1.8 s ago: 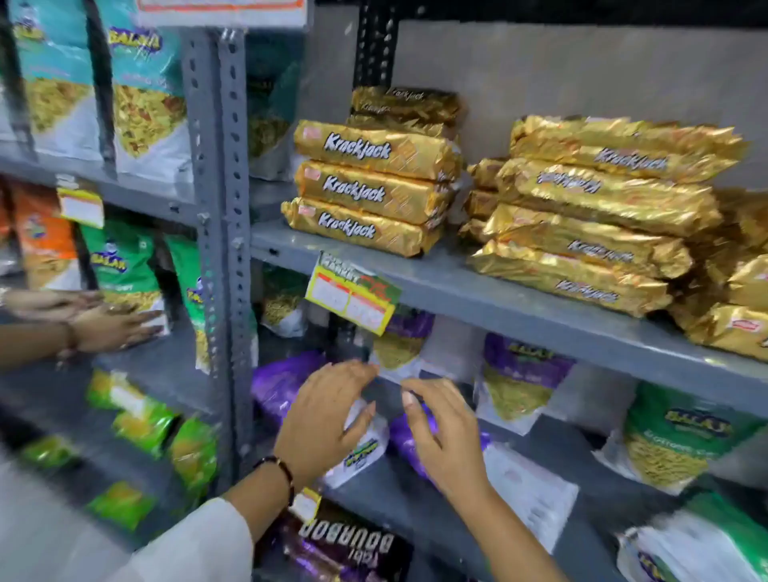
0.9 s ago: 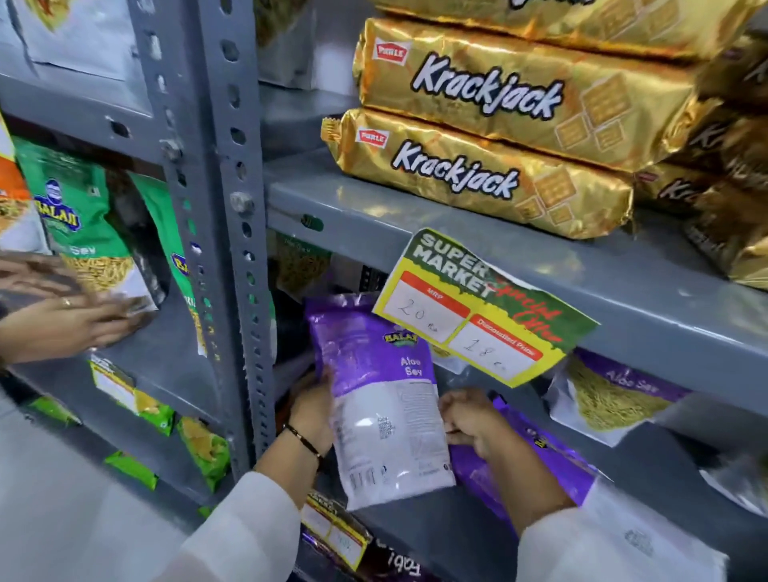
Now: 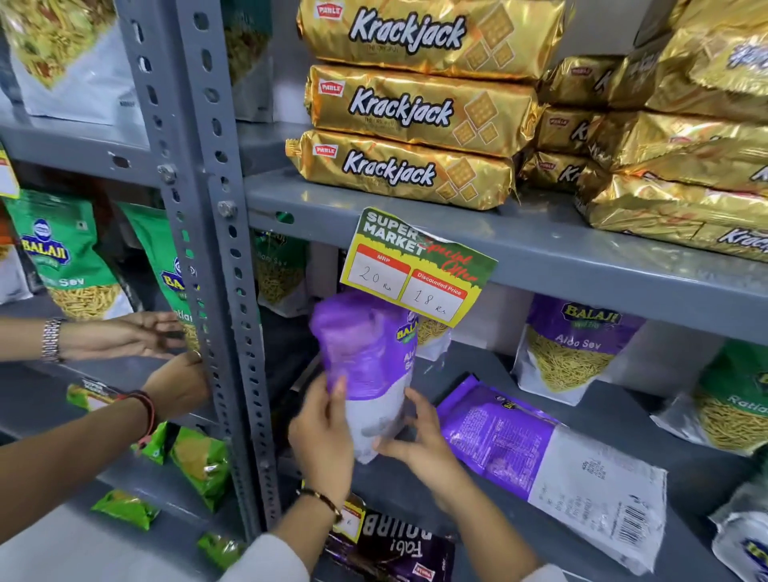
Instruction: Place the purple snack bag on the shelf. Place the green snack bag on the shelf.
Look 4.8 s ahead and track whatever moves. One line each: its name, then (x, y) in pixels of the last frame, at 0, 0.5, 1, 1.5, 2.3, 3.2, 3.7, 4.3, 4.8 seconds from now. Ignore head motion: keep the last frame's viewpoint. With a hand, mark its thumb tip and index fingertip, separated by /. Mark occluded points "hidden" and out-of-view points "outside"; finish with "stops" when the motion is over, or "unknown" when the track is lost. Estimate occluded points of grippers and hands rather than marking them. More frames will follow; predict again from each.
purple Balaji Aloo Sev snack bag: (366, 372) (385, 361) (370, 359) (319, 372) stops
purple Balaji Aloo Sev snack bag: (552, 468) (552, 468) (552, 468) (541, 461) (609, 422) (583, 430) (576, 429) stops
green Balaji Ratlami Sev snack bag: (744, 534) (744, 534) (744, 534) (744, 534) (744, 534) (744, 534) (744, 534) outside outside
left hand: (338, 383)/(335, 371) (328, 324)/(340, 318) (395, 417)/(395, 419) (480, 444)/(486, 443) (546, 373)/(554, 371) (520, 359)/(531, 373) outside outside (755, 532)/(748, 521)
right hand: (370, 452)/(392, 393) (398, 435)/(401, 394) (512, 399)/(509, 396) (598, 449)/(598, 454) (620, 501)/(639, 500) (612, 492)/(605, 461) outside outside outside

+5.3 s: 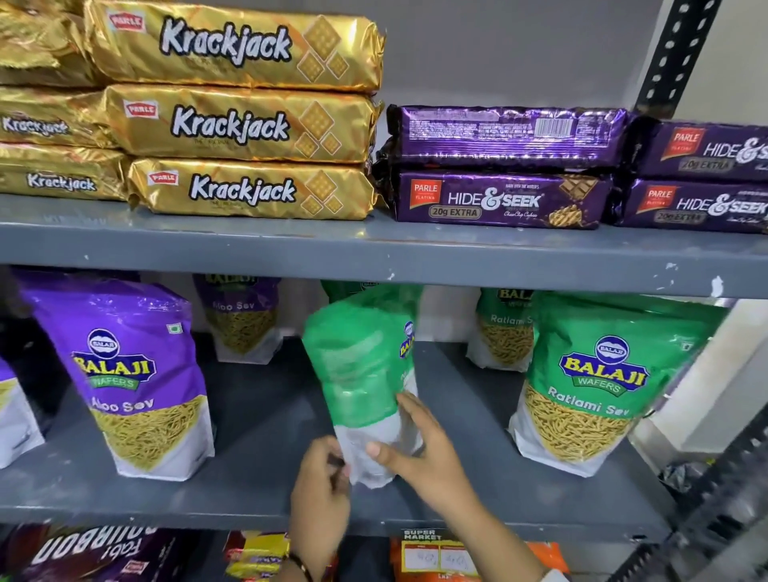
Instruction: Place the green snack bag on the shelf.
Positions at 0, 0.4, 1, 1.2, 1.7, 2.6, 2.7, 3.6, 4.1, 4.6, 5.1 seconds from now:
green Balaji Ratlami Sev snack bag: (366, 382) (384, 380) (375, 372) (375, 372) (375, 372) (375, 372) (375, 372) (375, 372) (375, 372) (375, 372) (357, 377)
green Balaji Ratlami Sev snack bag: (604, 379) (604, 379) (604, 379) (604, 379) (576, 374) (575, 381) (575, 380) (569, 378) (597, 395) stops
left hand: (347, 473)/(358, 454) (335, 431)/(331, 406) (362, 413)/(329, 398) (518, 416)/(507, 397) (533, 426)/(540, 394) (515, 467)/(535, 413) (517, 467)/(544, 414) (528, 452)/(544, 415) (494, 462)/(508, 424) (310, 452)/(314, 412) (302, 470)/(311, 415)
right hand: (365, 454)/(387, 395) (410, 407)/(419, 385) (473, 389)/(476, 371) (602, 410)/(604, 403) (611, 461)/(617, 422) (603, 458)/(613, 422) (603, 456)/(614, 421) (609, 461)/(615, 423) (551, 464)/(556, 439) (432, 465)/(421, 421) (412, 471)/(392, 422)

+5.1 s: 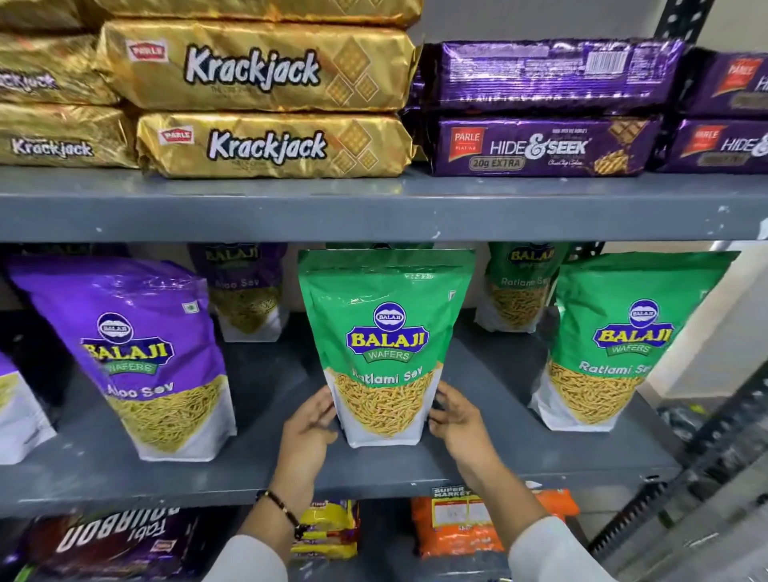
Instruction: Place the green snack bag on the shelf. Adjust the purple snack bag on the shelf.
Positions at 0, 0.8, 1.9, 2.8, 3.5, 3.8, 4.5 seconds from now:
purple Balaji Aloo Sev snack bag: (138, 358) (138, 358) (138, 358) (138, 358) (164, 358) (173, 355) (186, 353)
green Balaji Ratlami Sev snack bag: (384, 346) (389, 347) (391, 340) (438, 352) stops
left hand: (332, 440)/(334, 388) (336, 446)/(337, 395) (344, 432)/(346, 383) (197, 426)/(208, 413) (122, 445)/(142, 393) (128, 447)/(151, 391) (136, 446)/(158, 392)
right hand: (437, 434)/(416, 388) (435, 430)/(426, 385) (427, 422)/(426, 375) (335, 422)/(324, 414) (217, 454)/(205, 408) (219, 442)/(217, 396) (226, 436)/(227, 396)

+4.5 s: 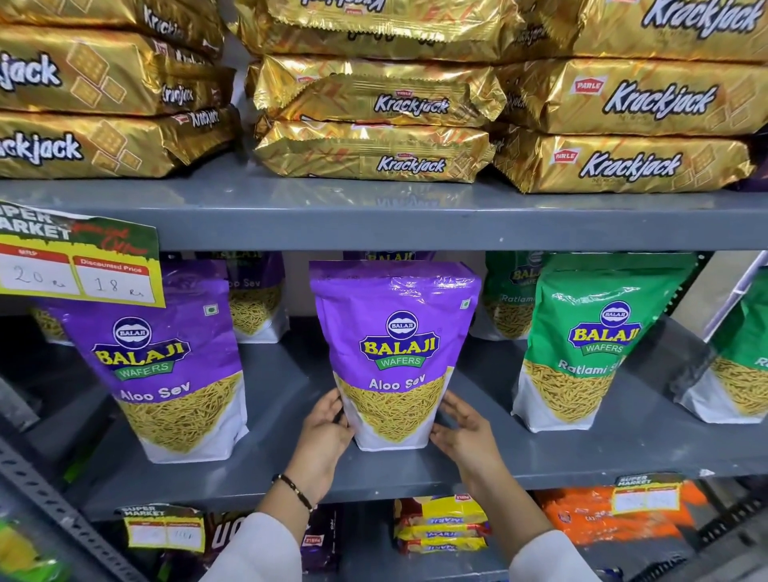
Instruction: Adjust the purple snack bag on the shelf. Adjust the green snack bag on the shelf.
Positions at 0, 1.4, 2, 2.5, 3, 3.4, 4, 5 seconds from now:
purple Balaji Aloo Sev snack bag: (162, 364) (162, 364) (162, 364) (179, 359) (194, 361) (196, 360) (198, 356) (192, 365)
left hand: (348, 441)/(348, 390) (301, 429)/(306, 399) (113, 416)/(115, 389) (141, 421)/(141, 394) (151, 430)/(150, 401) (152, 431)/(151, 401) (154, 434)/(147, 402) (235, 407)/(234, 376)
right hand: (430, 431)/(435, 393) (430, 440)/(424, 417) (253, 451)/(260, 404) (242, 444)/(236, 397) (245, 445)/(241, 396) (243, 444)/(240, 397) (243, 445)/(247, 395) (350, 411)/(349, 378)

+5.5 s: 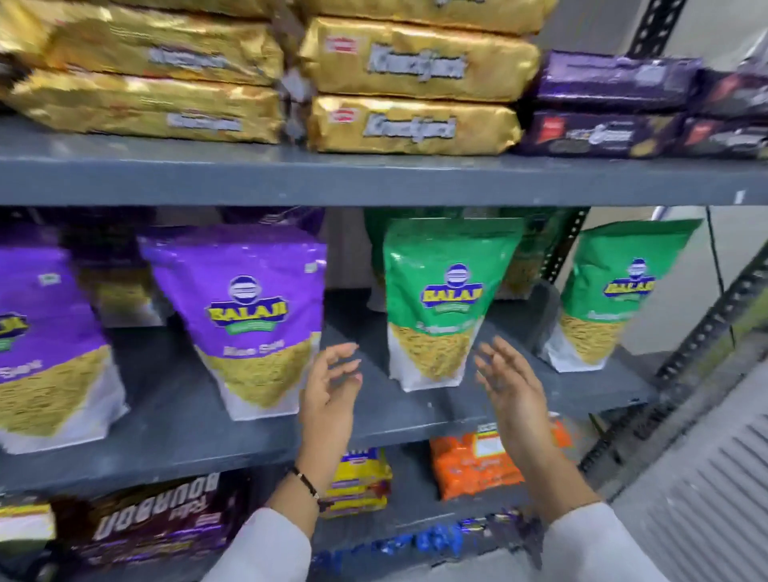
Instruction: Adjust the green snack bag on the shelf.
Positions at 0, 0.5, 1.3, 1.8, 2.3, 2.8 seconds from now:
green Balaji Ratlami Sev snack bag: (618, 294) (618, 294) (598, 296) (609, 296) (620, 295) (620, 295)
left hand: (359, 375)/(358, 351) (502, 367)/(505, 342) (593, 361)/(569, 323) (580, 358)/(561, 326) (556, 371)/(540, 325) (392, 372)/(376, 339)
right hand: (488, 354)/(488, 338) (638, 357)/(634, 341) (627, 369)/(617, 328) (625, 374)/(619, 328) (622, 369)/(623, 339) (486, 388)/(481, 348)

